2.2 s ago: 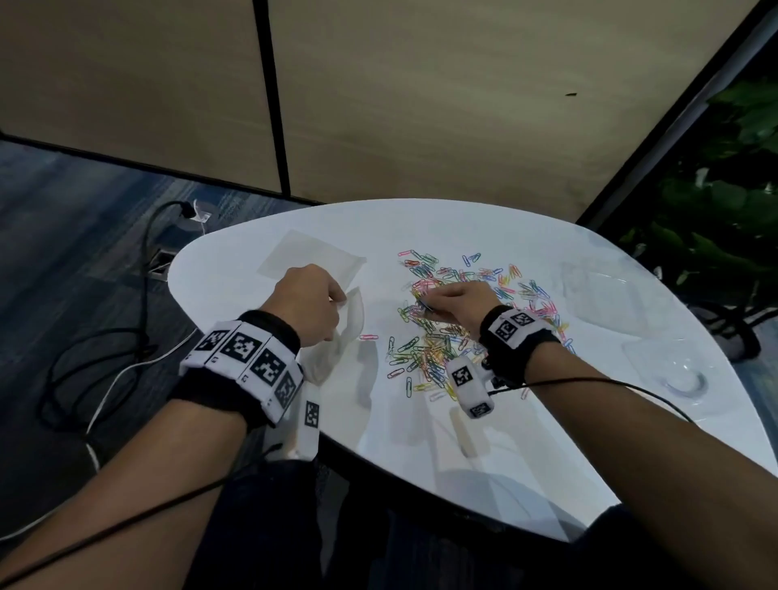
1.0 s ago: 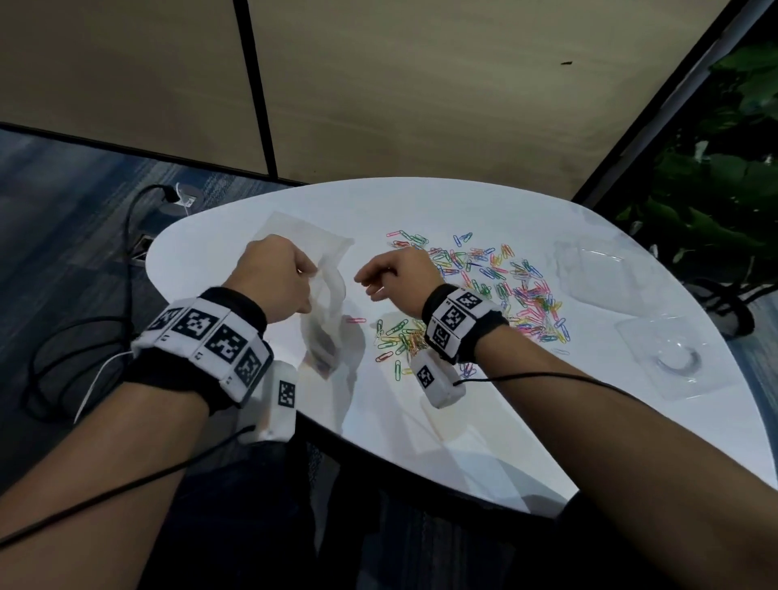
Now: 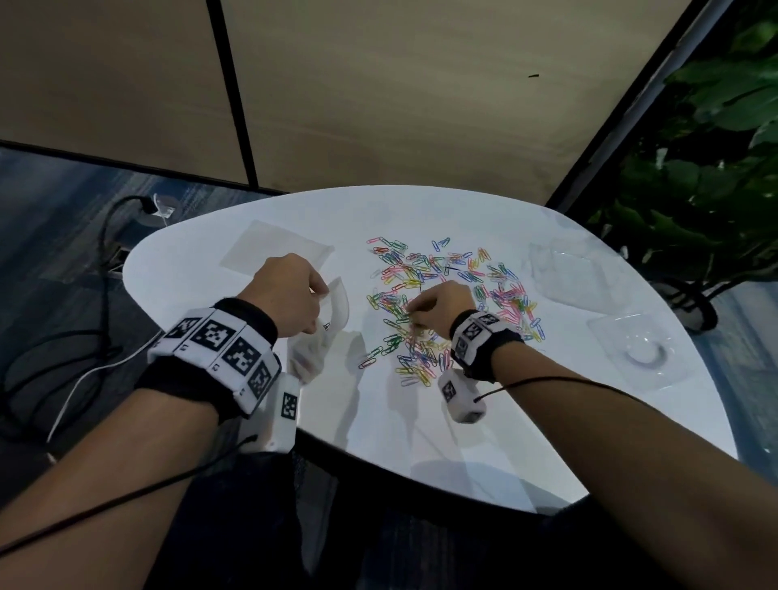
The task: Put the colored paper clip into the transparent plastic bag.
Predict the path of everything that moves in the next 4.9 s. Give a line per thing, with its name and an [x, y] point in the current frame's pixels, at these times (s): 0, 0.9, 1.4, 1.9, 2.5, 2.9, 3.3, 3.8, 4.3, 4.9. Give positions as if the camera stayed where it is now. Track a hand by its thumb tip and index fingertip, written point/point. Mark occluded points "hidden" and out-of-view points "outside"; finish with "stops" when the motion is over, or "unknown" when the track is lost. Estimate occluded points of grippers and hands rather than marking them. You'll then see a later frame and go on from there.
transparent plastic bag: [319, 333] [328, 336] [330, 325] [333, 332] [327, 339] [326, 343] [335, 327] [338, 332] [333, 333] [340, 333]
bunch of colored paper clips: hidden hidden hidden [416, 331] [345, 294] hidden hidden hidden hidden hidden
left hand: [305, 294]/[320, 291] [319, 287]/[331, 282] [312, 294]/[324, 289] [322, 300]/[333, 287] [324, 289]/[340, 295] [323, 294]/[344, 299] [314, 287]/[331, 288] [321, 301]/[335, 293] [313, 295]/[329, 291] [324, 299]/[341, 293]
right hand: [412, 315]/[408, 311] [364, 305]/[338, 310] [397, 390]/[376, 355] [416, 325]/[416, 325] [347, 306]/[348, 298] [343, 312]/[334, 315] [383, 286]/[370, 281] [461, 404]/[476, 361] [424, 344]/[420, 319] [428, 303]/[422, 301]

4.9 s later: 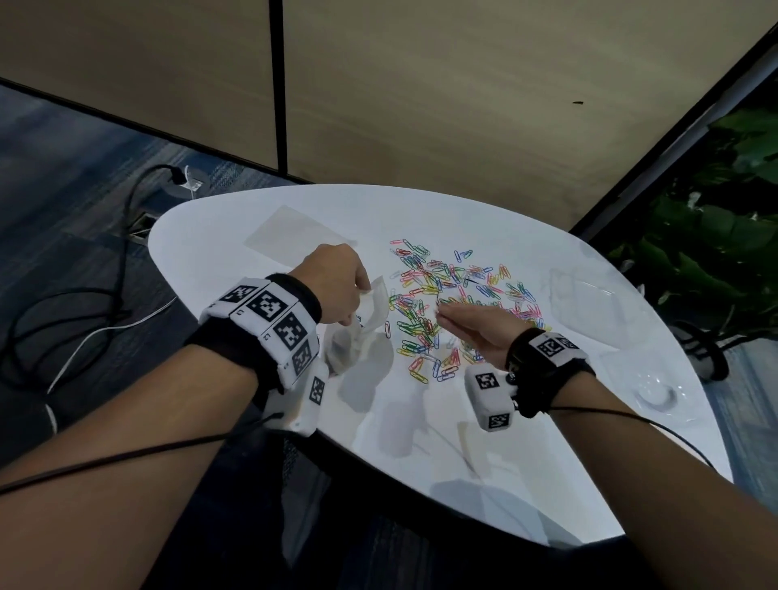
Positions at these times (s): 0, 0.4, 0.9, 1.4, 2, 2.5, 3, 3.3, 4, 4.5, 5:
transparent plastic bag: [356, 327] [349, 337] [354, 326] [349, 327] [352, 328] [342, 337] [344, 324] [349, 323] [352, 322] [342, 336] [346, 322]
bunch of colored paper clips: hidden hidden hidden hidden hidden hidden hidden [403, 320] [412, 267] hidden hidden
left hand: [346, 291]/[363, 288] [353, 294]/[369, 294] [346, 285]/[362, 287] [334, 289]/[356, 287] [340, 283]/[360, 288] [340, 292]/[363, 296] [324, 281]/[342, 283] [334, 286]/[350, 283] [335, 278]/[354, 282] [338, 285]/[358, 290] [332, 277]/[350, 278]
right hand: [447, 310]/[441, 308] [375, 315]/[373, 301] [452, 404]/[484, 339] [412, 342]/[419, 313] [439, 305]/[437, 300] [359, 322]/[350, 314] [383, 331]/[380, 306] [418, 321]/[413, 322] [417, 257]/[406, 260] [365, 298]/[351, 298] [393, 274]/[369, 268]

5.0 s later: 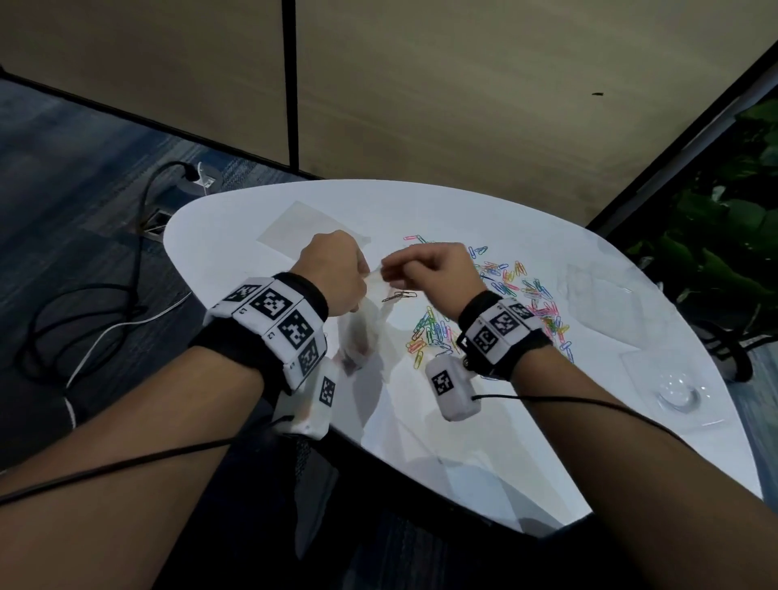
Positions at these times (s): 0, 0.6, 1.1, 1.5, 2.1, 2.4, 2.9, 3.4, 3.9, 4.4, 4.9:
bunch of colored paper clips: hidden [413, 334] [443, 314] [389, 270] hidden hidden hidden hidden hidden hidden hidden
right hand: [410, 271]/[386, 264] [419, 338]/[416, 335] [443, 319]/[448, 320] [395, 276]/[392, 274] [384, 301]/[388, 297] [382, 354]/[374, 351] [431, 354]/[421, 324] [465, 337]/[455, 341] [416, 272]/[413, 267] [427, 285]/[422, 289] [436, 395]/[428, 354]

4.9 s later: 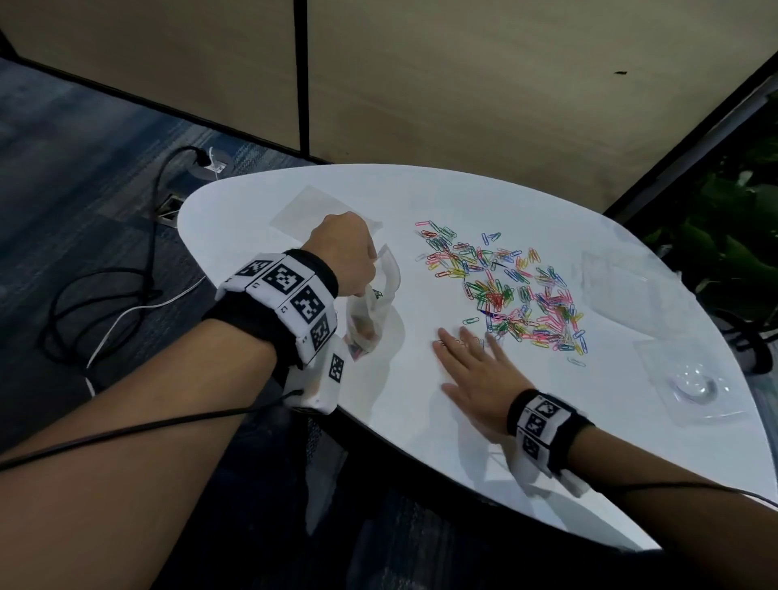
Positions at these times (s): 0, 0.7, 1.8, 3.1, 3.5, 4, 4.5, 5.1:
transparent plastic bag: [371, 303] [379, 305] [423, 315] [423, 313] [435, 318] [445, 329] [444, 330] [442, 318]
bunch of colored paper clips: hidden hidden hidden [536, 328] [531, 284] [470, 295] hidden hidden
left hand: [356, 266]/[370, 263] [365, 264]/[382, 267] [418, 270]/[431, 273] [419, 271]/[431, 273] [434, 275]/[449, 278] [458, 290]/[466, 288] [456, 289]/[468, 289] [447, 280]/[455, 277]
right hand: [446, 380]/[439, 340] [514, 331]/[504, 329] [451, 269]/[440, 271] [550, 328]/[542, 331] [545, 279]/[537, 279] [474, 294]/[460, 285] [473, 302]/[455, 294] [549, 374]/[573, 334]

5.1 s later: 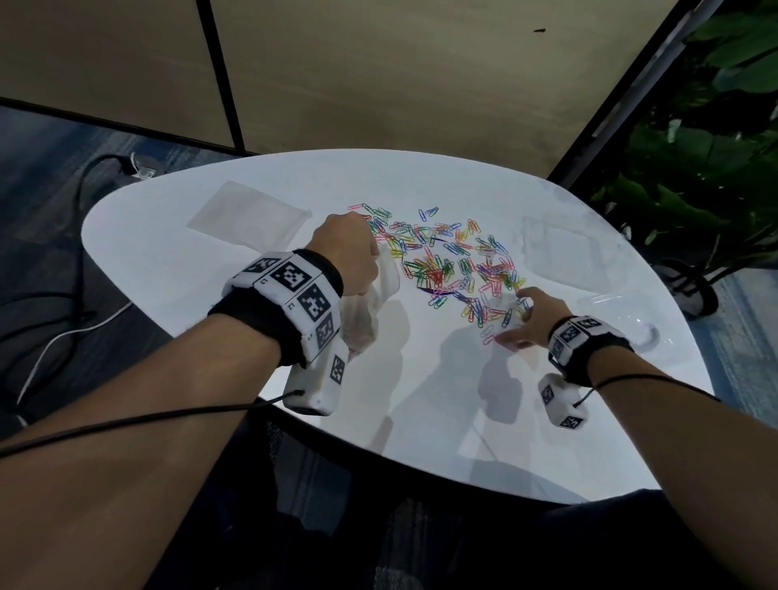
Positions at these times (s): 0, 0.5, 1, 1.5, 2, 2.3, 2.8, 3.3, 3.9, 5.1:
transparent plastic bag: [366, 300] [358, 302] [360, 299] [355, 308] [351, 294] [332, 286] [331, 286] [328, 292] [316, 283] [318, 284]
bunch of colored paper clips: hidden hidden hidden hidden hidden [434, 281] [440, 272] [341, 251] hidden hidden
left hand: [364, 261]/[375, 257] [348, 259]/[364, 256] [354, 255]/[365, 259] [355, 262]/[372, 267] [340, 257]/[353, 250] [310, 246]/[328, 241] [310, 237]/[331, 238] [320, 241]/[339, 247] [283, 237]/[303, 238] [293, 237]/[313, 239]
right hand: [493, 343]/[515, 300] [452, 284]/[442, 277] [448, 240]/[445, 241] [374, 256]/[370, 259] [448, 318]/[461, 283] [432, 301]/[432, 260] [439, 270]/[441, 271] [347, 244]/[346, 246] [360, 291]/[338, 304] [446, 281]/[443, 282]

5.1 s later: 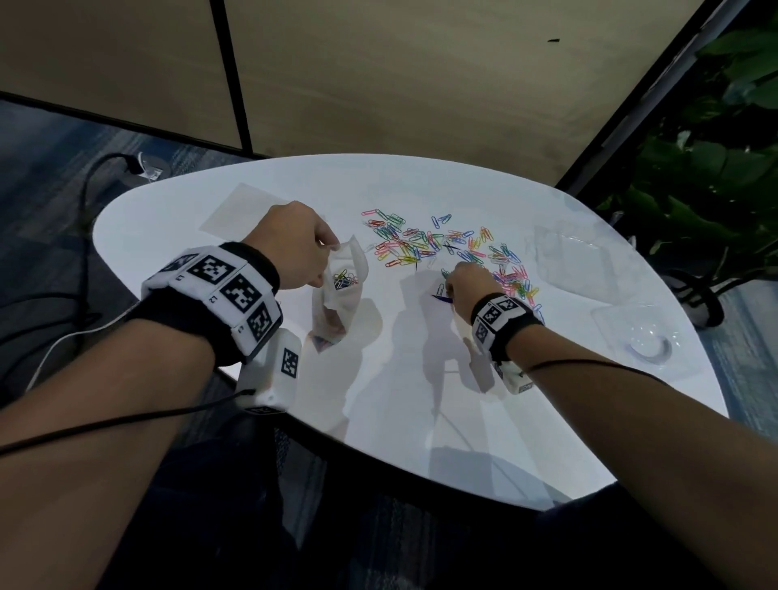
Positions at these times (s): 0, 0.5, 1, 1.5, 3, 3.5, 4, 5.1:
transparent plastic bag: [338, 293] [361, 296] [384, 309] [381, 293] [385, 303] stops
bunch of colored paper clips: [446, 285] [454, 245] [391, 260] hidden hidden hidden hidden hidden
bunch of colored paper clips: hidden hidden hidden hidden [487, 293] [404, 280] hidden hidden
left hand: [315, 245]/[334, 247] [357, 252]/[374, 256] [381, 258]/[398, 258] [360, 255]/[384, 254] [373, 259]/[393, 259] [386, 259]/[404, 262] [378, 259]/[395, 258] [383, 263]/[400, 263]
right hand: [460, 290]/[457, 291] [457, 248]/[456, 249] [399, 275]/[390, 270] [426, 244]/[401, 246] [488, 294]/[490, 289] [414, 283]/[409, 276] [508, 317]/[530, 289] [468, 249]/[456, 248]

